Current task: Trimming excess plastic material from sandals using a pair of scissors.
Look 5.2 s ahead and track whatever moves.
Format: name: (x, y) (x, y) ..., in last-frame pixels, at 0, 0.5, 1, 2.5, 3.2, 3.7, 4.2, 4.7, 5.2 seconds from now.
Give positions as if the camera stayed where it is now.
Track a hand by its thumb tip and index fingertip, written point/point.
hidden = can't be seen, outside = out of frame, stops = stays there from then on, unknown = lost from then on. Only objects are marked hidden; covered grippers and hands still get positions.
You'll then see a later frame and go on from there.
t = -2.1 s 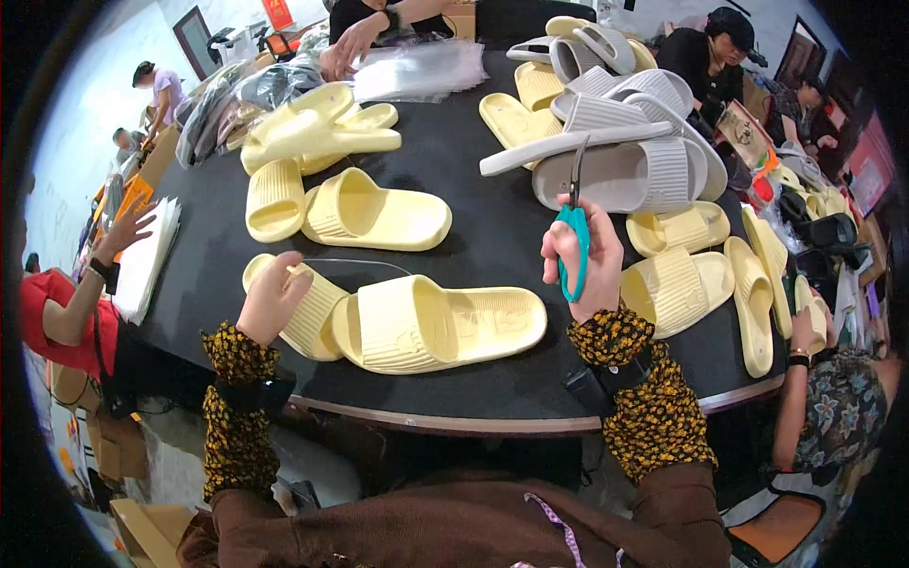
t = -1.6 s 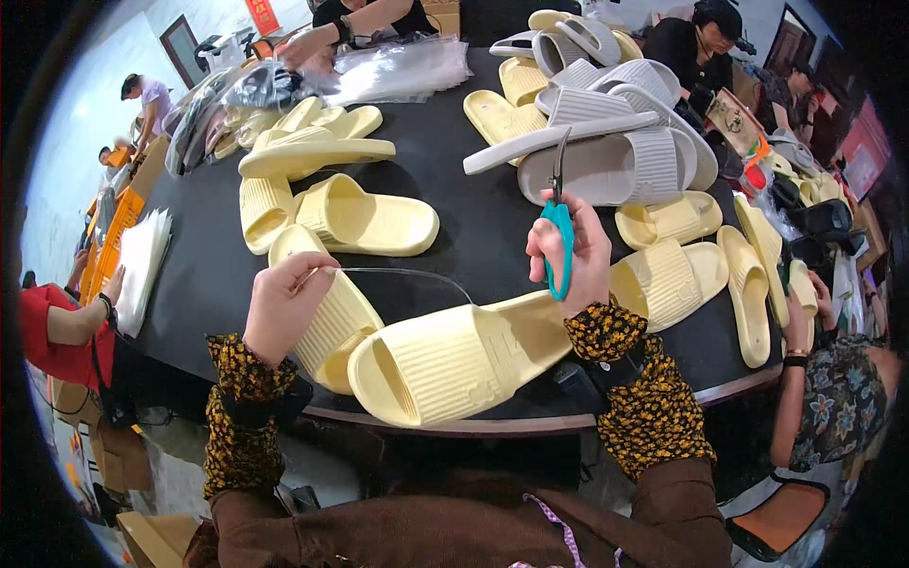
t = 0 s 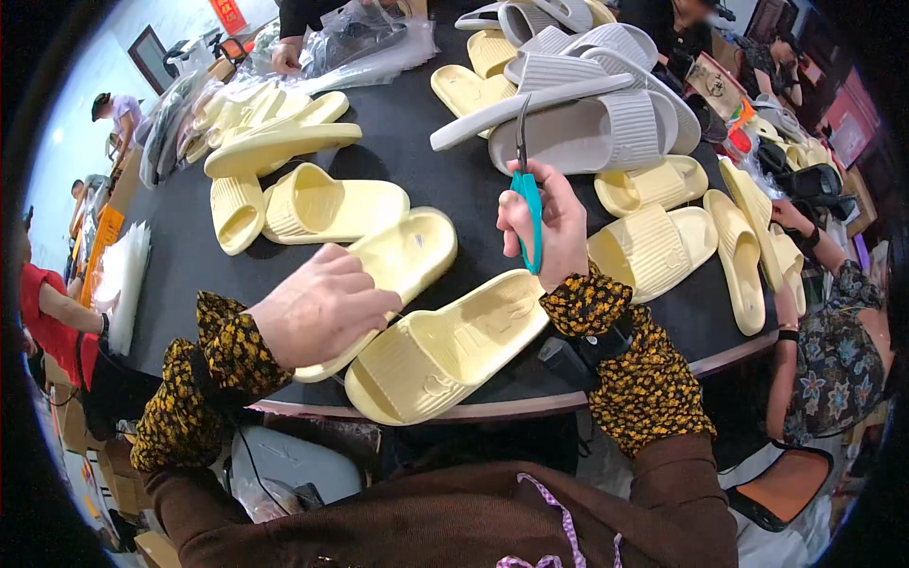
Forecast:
teal-handled scissors: (525, 196) (524, 195) (527, 196) (517, 200) (528, 198) (522, 199) (562, 196) (549, 195) (554, 194)
pale yellow slide sandal: (447, 348) (449, 345) (428, 302) (430, 253) (443, 270) (443, 270) (515, 267) stops
pale yellow slide sandal: (386, 280) (382, 283) (382, 283) (382, 283) (382, 283) (354, 290) (440, 269) stops
pale yellow slide sandal: (284, 146) (284, 146) (284, 146) (284, 146) (284, 146) (284, 146) (284, 146) (283, 149) (304, 238)
pale yellow slide sandal: (263, 125) (263, 125) (263, 125) (263, 125) (263, 125) (263, 125) (263, 125) (233, 129) (190, 182)
left hand: (376, 326)/(392, 310) (397, 376)/(403, 333) (368, 361)/(359, 323) (376, 318)/(369, 286) (363, 282)/(371, 239) (301, 315)/(302, 294) (392, 294)/(393, 273) (243, 166)/(234, 149) (252, 300)/(242, 258)
right hand: (504, 196)/(510, 167) (500, 198)/(507, 168) (506, 197)/(510, 166) (496, 203)/(504, 175) (507, 197)/(513, 172) (499, 198)/(505, 174) (541, 200)/(552, 161) (531, 199)/(540, 166) (531, 198)/(538, 165)

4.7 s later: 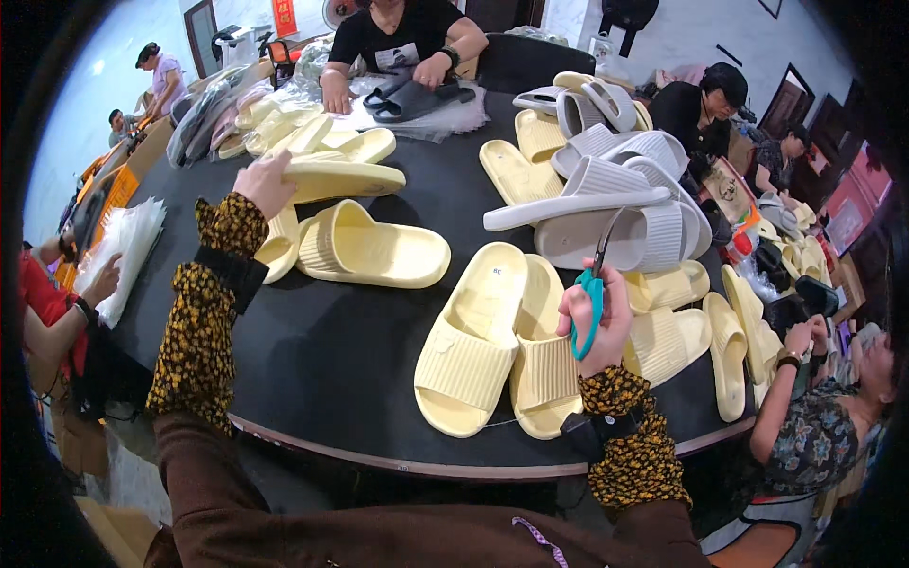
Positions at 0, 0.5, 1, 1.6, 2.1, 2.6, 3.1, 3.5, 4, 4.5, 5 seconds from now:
teal-handled scissors: (589, 291) (594, 291) (594, 291) (590, 291) (592, 291) (589, 292) (578, 282) (570, 282) (562, 281) (591, 278) (657, 307)
pale yellow slide sandal: (334, 179) (357, 283) (384, 321) (372, 297) (358, 281) (314, 299) (295, 298) (328, 302) stops
pale yellow slide sandal: (301, 146) (294, 204) (315, 259) (292, 195) (250, 176) (215, 249) (247, 316) stops
left hand: (293, 185)/(286, 163) (290, 330)/(293, 287) (309, 366)/(288, 317) (201, 251)/(224, 243) (179, 263)/(199, 242) (196, 301)/(198, 289) (245, 325)/(232, 290) (385, 345)/(392, 311) (452, 350)/(466, 330) (478, 347)/(502, 304) (520, 330)/(521, 303)
right hand: (575, 292)/(584, 263) (575, 292)/(584, 262) (578, 287)/(585, 263) (573, 293)/(583, 261) (576, 293)/(585, 259) (572, 292)/(582, 260) (561, 284)/(574, 254) (557, 286)/(569, 254) (550, 288)/(567, 255) (578, 279)/(588, 245) (658, 290)/(657, 259)

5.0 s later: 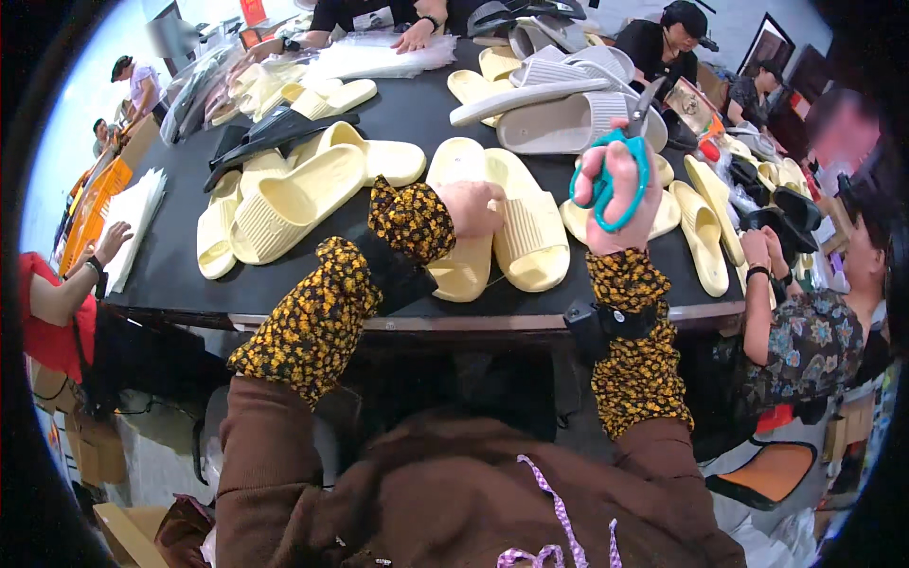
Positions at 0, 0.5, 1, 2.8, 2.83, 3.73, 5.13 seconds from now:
teal-handled scissors: (619, 163) (651, 169) (676, 174) (474, 197) (471, 198) (443, 218) (468, 203)
pale yellow slide sandal: (525, 220) (532, 212) (615, 124) hidden hidden hidden hidden
pale yellow slide sandal: (460, 227) (455, 223) (556, 166) hidden hidden hidden hidden
left hand: (497, 221)/(496, 200) (490, 196)/(487, 185) (572, 121)/(574, 124) (366, 497)/(366, 494) (369, 502)/(370, 500) (366, 497)/(368, 496) (382, 312)/(371, 314)
right hand: (616, 142)/(612, 122) (649, 152)/(650, 133) (678, 158)/(677, 143) (459, 185)/(451, 159) (456, 187)/(449, 161) (424, 200)/(420, 185) (450, 190)/(445, 175)

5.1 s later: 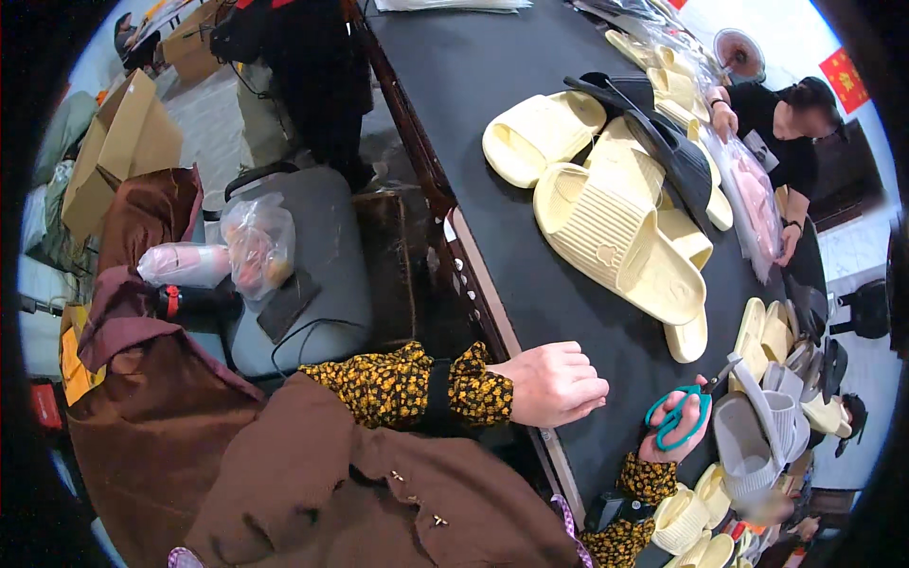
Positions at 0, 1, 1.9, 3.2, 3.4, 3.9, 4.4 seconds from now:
teal-handled scissors: (687, 408) (681, 389) (675, 388) (721, 419) (715, 421) (657, 409) (642, 417)
pale yellow slide sandal: (618, 241) (618, 241) (611, 244) (735, 413) (737, 424) stops
pale yellow slide sandal: (543, 135) (543, 135) (543, 135) (602, 338) (602, 350) stops
thin strip of excess plastic: hidden hidden hidden (675, 320) (670, 318) (658, 313) (660, 329)
left hand: (597, 401)/(594, 394) (578, 379)/(586, 379) (542, 199)/(565, 166) (643, 391)/(666, 373) (650, 363)/(672, 356) (622, 311)/(630, 292) (633, 318)/(629, 315)
right hand: (697, 393)/(700, 374) (680, 380)/(686, 367) (677, 379)/(680, 365) (721, 413)/(736, 395) (716, 416)/(728, 398) (651, 416)/(650, 385) (637, 424)/(629, 395)

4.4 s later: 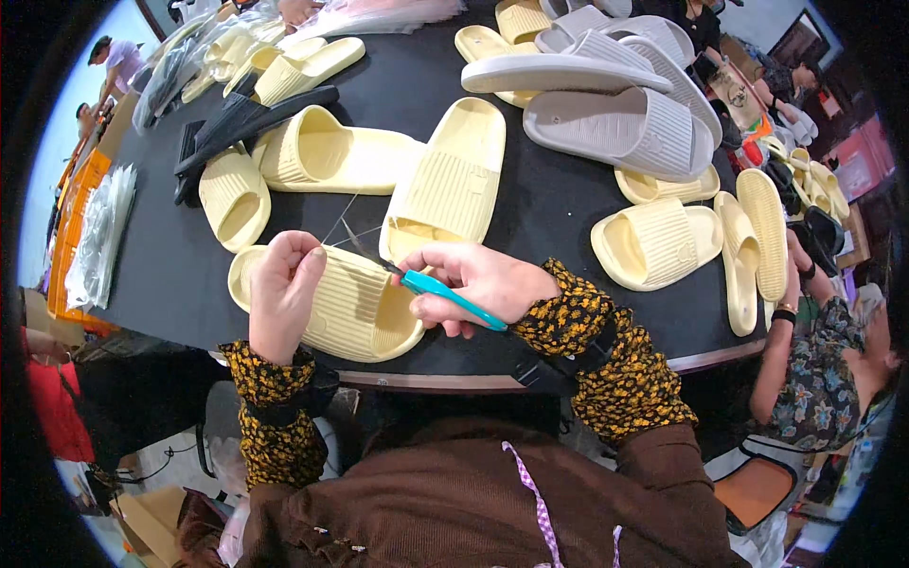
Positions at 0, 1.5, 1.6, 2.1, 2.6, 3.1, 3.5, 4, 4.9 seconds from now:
teal-handled scissors: (426, 284) (423, 291) (424, 291) (425, 285) (425, 294) (422, 290) (453, 232) (462, 217) (463, 223)
thin strip of excess plastic: (338, 223) (344, 216) (344, 216) (353, 215) (352, 213) (353, 214) (331, 241) hidden hidden
left hand: (318, 251)/(318, 249) (317, 254)/(317, 256) (318, 256)/(318, 257) (319, 258)/(320, 259) (318, 257)/(318, 254) (320, 258)/(321, 255) (315, 243)/(316, 242) (213, 243)/(217, 237) (197, 389)/(193, 386)
right hand: (411, 308)/(398, 284) (413, 314)/(394, 288) (412, 315)/(395, 288) (414, 310)/(395, 287) (415, 322)/(395, 296) (412, 311)/(392, 289) (438, 248)/(416, 230) (446, 230)/(430, 215) (447, 227)/(435, 219)

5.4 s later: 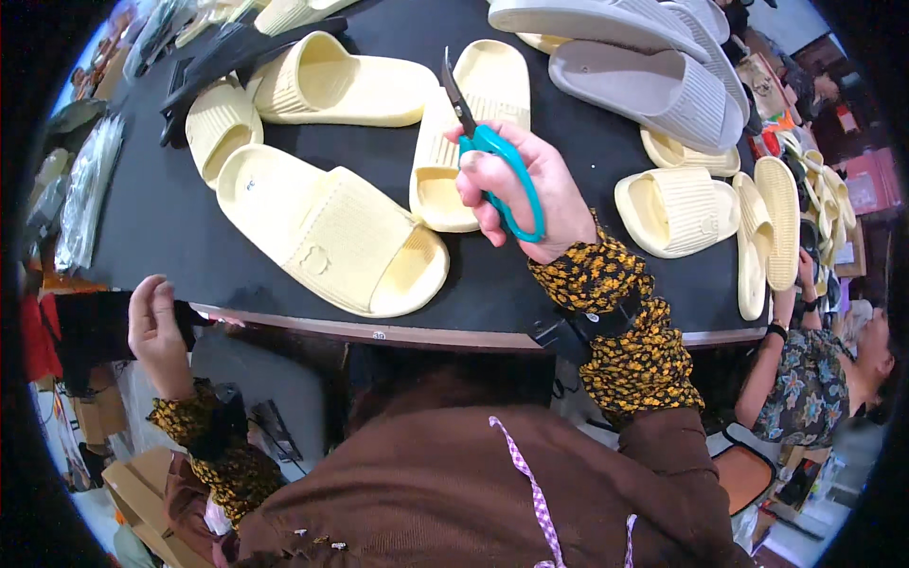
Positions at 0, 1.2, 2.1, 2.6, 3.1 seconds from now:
teal-handled scissors: (486, 149) (500, 142) (520, 131) (493, 161) (459, 167)
pale yellow slide sandal: (469, 131) (469, 131) (405, 93) (252, 52) (270, 47)
pale yellow slide sandal: (332, 231) (361, 144) (347, 194) (352, 99) (370, 107)
left hand: (159, 289)/(158, 278) (401, 138)/(408, 100) (372, 152)/(359, 128) (266, 95)/(264, 65) (284, 108)/(283, 73)
right hand: (465, 155)/(451, 144) (481, 146)/(473, 132) (504, 138)/(491, 115) (467, 180)/(478, 121) (455, 191)/(467, 142)

